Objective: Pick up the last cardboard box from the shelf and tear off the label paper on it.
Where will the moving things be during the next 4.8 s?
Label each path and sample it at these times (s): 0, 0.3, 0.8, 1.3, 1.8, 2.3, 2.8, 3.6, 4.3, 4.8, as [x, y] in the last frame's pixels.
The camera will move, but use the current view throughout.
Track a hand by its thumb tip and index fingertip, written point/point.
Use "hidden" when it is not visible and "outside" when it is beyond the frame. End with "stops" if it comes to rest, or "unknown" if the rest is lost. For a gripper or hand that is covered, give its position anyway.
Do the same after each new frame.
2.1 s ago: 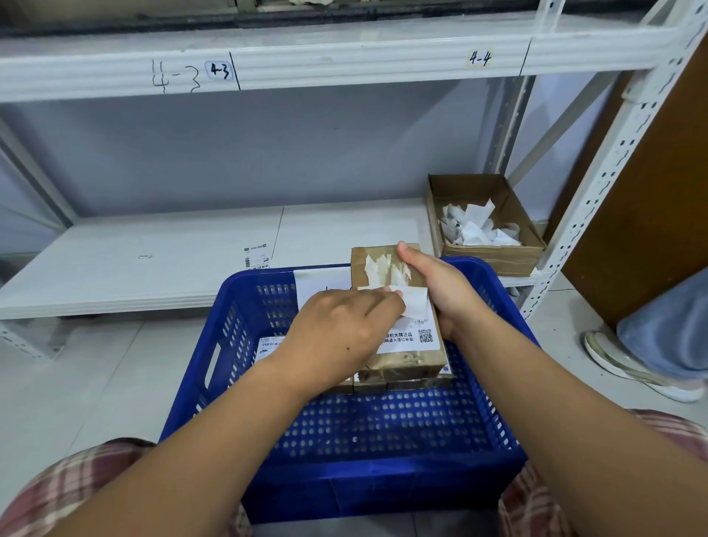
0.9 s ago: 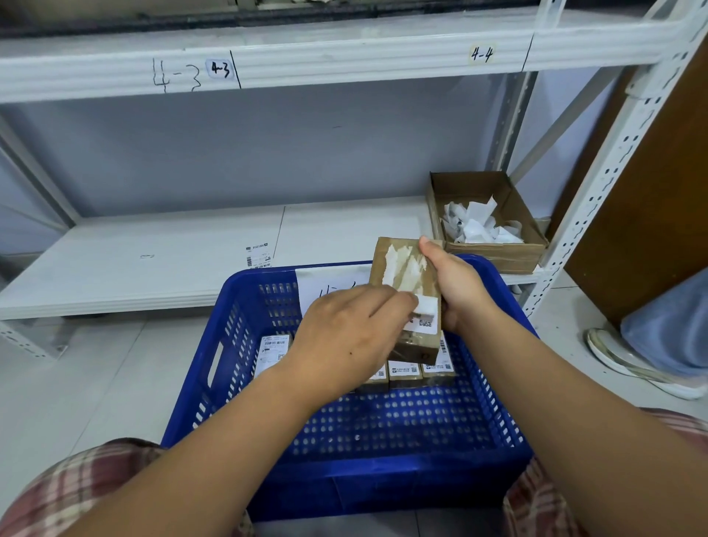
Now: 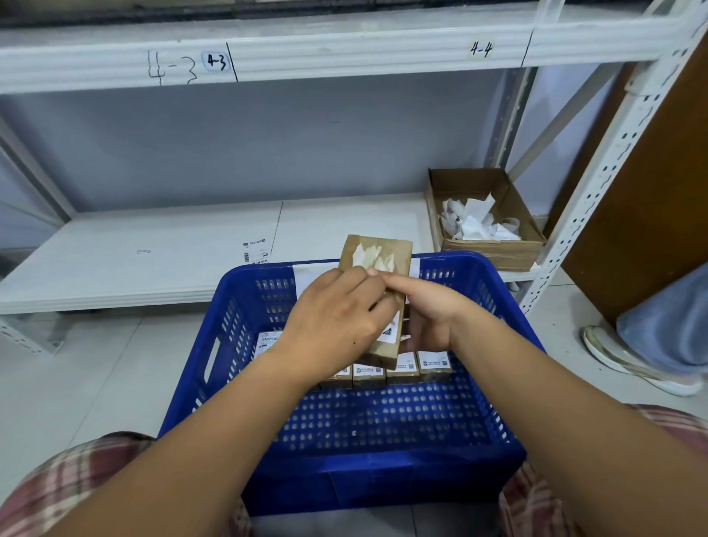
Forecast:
small brown taped cardboard box: [373, 299] [377, 294] [387, 272] [398, 270] [406, 267] [409, 265] [431, 248] [399, 260] [389, 282] [377, 251]
old torn white label: [388, 326] [395, 325] [404, 312] [405, 305] [403, 300] [403, 297] [337, 290] [296, 237] [332, 251] [335, 241]
left hand: [363, 294]/[369, 302] [367, 298]/[375, 306] [371, 297]/[377, 306] [373, 301]/[375, 310] [372, 297]/[376, 305] [372, 298]/[376, 304] [324, 286]/[345, 273] [302, 235]/[298, 215] [336, 240]/[329, 234] [343, 228]/[344, 238]
right hand: [362, 273]/[356, 293] [367, 275]/[367, 278] [379, 256]/[385, 256] [390, 250]/[397, 252] [400, 246]/[401, 253] [404, 243]/[405, 253] [427, 226]/[428, 237] [407, 233]/[391, 254] [395, 256]/[415, 266] [383, 233]/[385, 243]

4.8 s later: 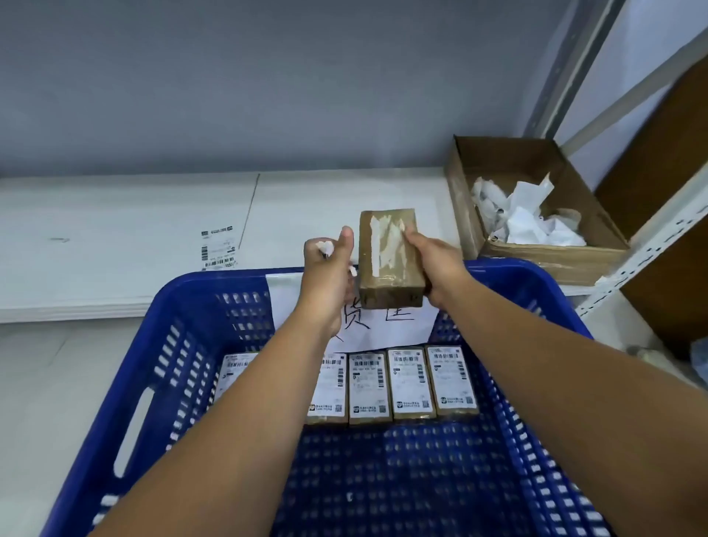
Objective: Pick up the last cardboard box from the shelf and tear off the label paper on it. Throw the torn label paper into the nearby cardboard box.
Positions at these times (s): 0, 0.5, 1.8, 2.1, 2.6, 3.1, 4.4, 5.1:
small brown taped cardboard box: [391, 257] [374, 240] [358, 236] stops
old torn white label: [330, 250] [325, 253] [345, 265] [343, 261] [413, 255] [543, 236] hidden hidden
left hand: [345, 230]/[345, 244] [331, 254]/[305, 218] [348, 262]/[354, 258] [335, 265]/[320, 245] [403, 253]/[408, 249] [400, 285]/[407, 272] [378, 291]/[394, 286] [228, 261]/[221, 261]
right hand: [402, 233]/[402, 245] [376, 214]/[380, 228] [379, 239]/[373, 224] [364, 234]/[359, 236] [417, 250]/[418, 249] [540, 244]/[540, 229] [432, 252]/[424, 245] [338, 260]/[351, 236]

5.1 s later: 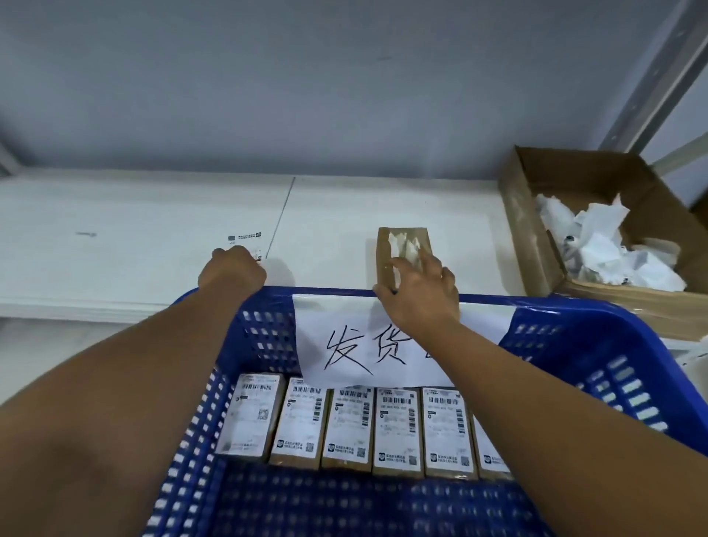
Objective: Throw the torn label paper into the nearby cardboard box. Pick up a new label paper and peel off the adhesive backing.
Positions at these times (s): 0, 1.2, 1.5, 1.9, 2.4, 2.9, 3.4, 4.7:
new white shipping label: [246, 248] [350, 245] [413, 312] [508, 359] hidden hidden hidden hidden
left hand: [252, 273]/[244, 272] [319, 251]/[329, 248] [403, 351]/[394, 286] [372, 320]/[357, 284] unknown
right hand: [377, 284]/[394, 256] [409, 228]/[396, 251] [449, 278]/[437, 284] [554, 400]/[569, 354] unknown

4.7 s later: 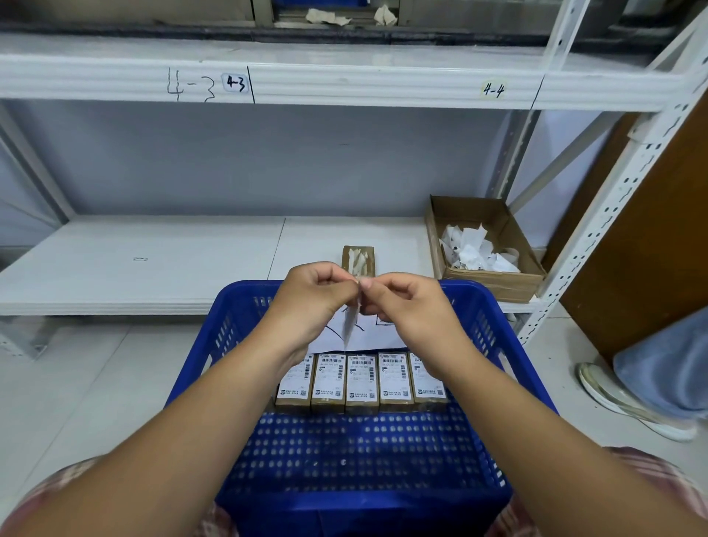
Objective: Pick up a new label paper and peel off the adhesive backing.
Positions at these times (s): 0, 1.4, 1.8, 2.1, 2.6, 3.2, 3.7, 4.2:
new white shipping label: [353, 312] [429, 245] [398, 269] [363, 312] [360, 317] [340, 286] [341, 272] [384, 277]
translucent label backing paper: hidden [260, 270] [336, 365] [309, 376] [342, 339] [365, 327] [438, 283] [467, 251]
left hand: [356, 284]/[363, 289] [237, 220]/[252, 240] [370, 283]/[371, 271] [378, 283]/[362, 279] [345, 296]/[349, 298] [322, 263]/[321, 263] [327, 262]/[331, 260] [371, 268]/[375, 267]
right hand: [361, 280]/[353, 290] [484, 232]/[476, 235] [426, 264]/[409, 259] [381, 301]/[369, 292] [379, 304]/[370, 299] [349, 317]/[347, 290] [464, 278]/[439, 268] [468, 265]/[475, 242]

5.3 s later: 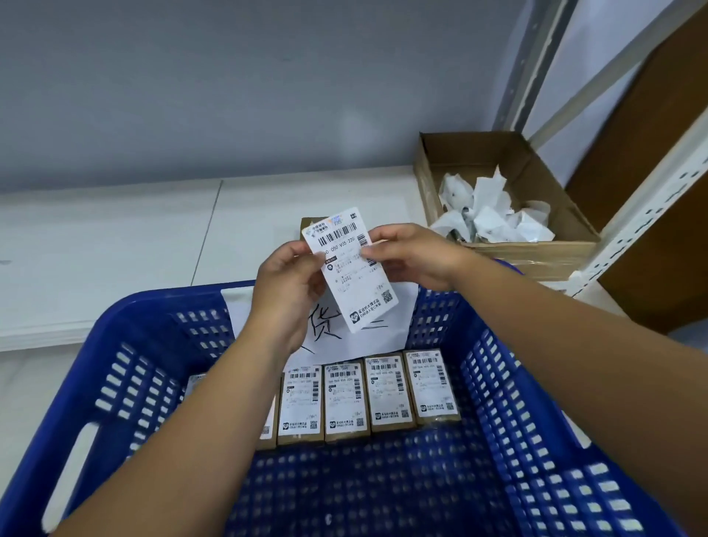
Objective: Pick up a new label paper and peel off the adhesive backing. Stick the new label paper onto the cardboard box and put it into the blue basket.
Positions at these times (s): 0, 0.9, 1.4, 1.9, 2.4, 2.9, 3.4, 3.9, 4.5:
small brown taped cardboard box: [313, 228] [325, 249] [326, 233] [282, 223] [240, 329] [272, 506] [304, 438] [304, 474] [312, 453]
new white shipping label: [351, 269] [341, 216] [336, 203] [321, 176] [316, 272] [334, 431] [322, 468] [326, 491] [337, 472]
left hand: [323, 258]/[328, 247] [304, 245]/[316, 248] [312, 228]/[305, 212] [260, 195]/[243, 199] [161, 283]/[146, 197] [70, 432]/[116, 310] [193, 383]/[211, 306] [116, 416]/[201, 333] [141, 400]/[209, 334]
right hand: [360, 252]/[356, 251] [359, 230]/[350, 222] [355, 221]/[345, 207] [341, 187]/[329, 180] [371, 267]/[332, 271] [422, 400]/[377, 395] [392, 411]/[365, 424] [391, 440]/[363, 447] [403, 423]/[378, 433]

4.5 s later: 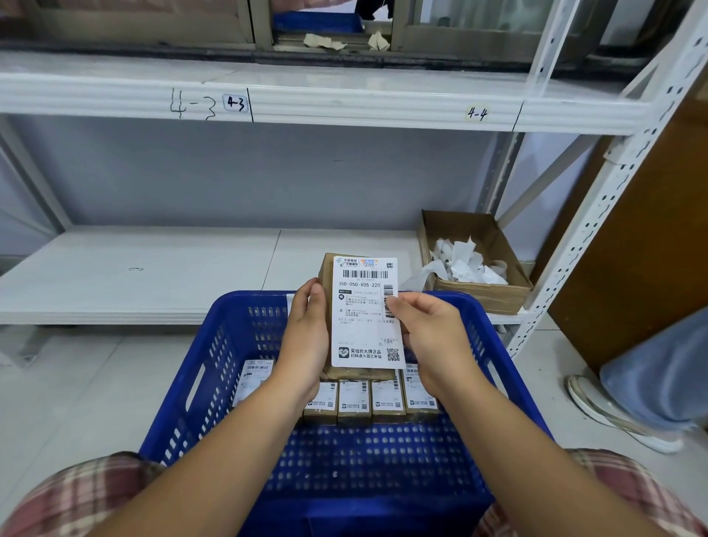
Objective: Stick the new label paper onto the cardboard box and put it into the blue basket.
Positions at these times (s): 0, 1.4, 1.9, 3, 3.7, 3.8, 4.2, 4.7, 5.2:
small brown taped cardboard box: [357, 317] [361, 326] [363, 322] [359, 316] [365, 320] [366, 321] [383, 313] [364, 319] [380, 294]
new white shipping label: [367, 312] [370, 317] [374, 315] [358, 302] [366, 314] [367, 316] [387, 300] [365, 312] [383, 281]
left hand: [316, 284]/[324, 278] [320, 292]/[326, 282] [343, 290]/[330, 279] [319, 286]/[328, 282] [331, 285]/[343, 280] [335, 288]/[348, 280] [371, 340]/[359, 269] [391, 356]/[356, 282] [355, 327]/[351, 268]
right hand: [388, 301]/[380, 299] [388, 306]/[381, 304] [393, 302]/[386, 301] [378, 300]/[413, 244] [387, 302]/[376, 265] [388, 297]/[380, 258] [398, 285]/[411, 237] [358, 369]/[374, 273] [389, 316]/[405, 249]

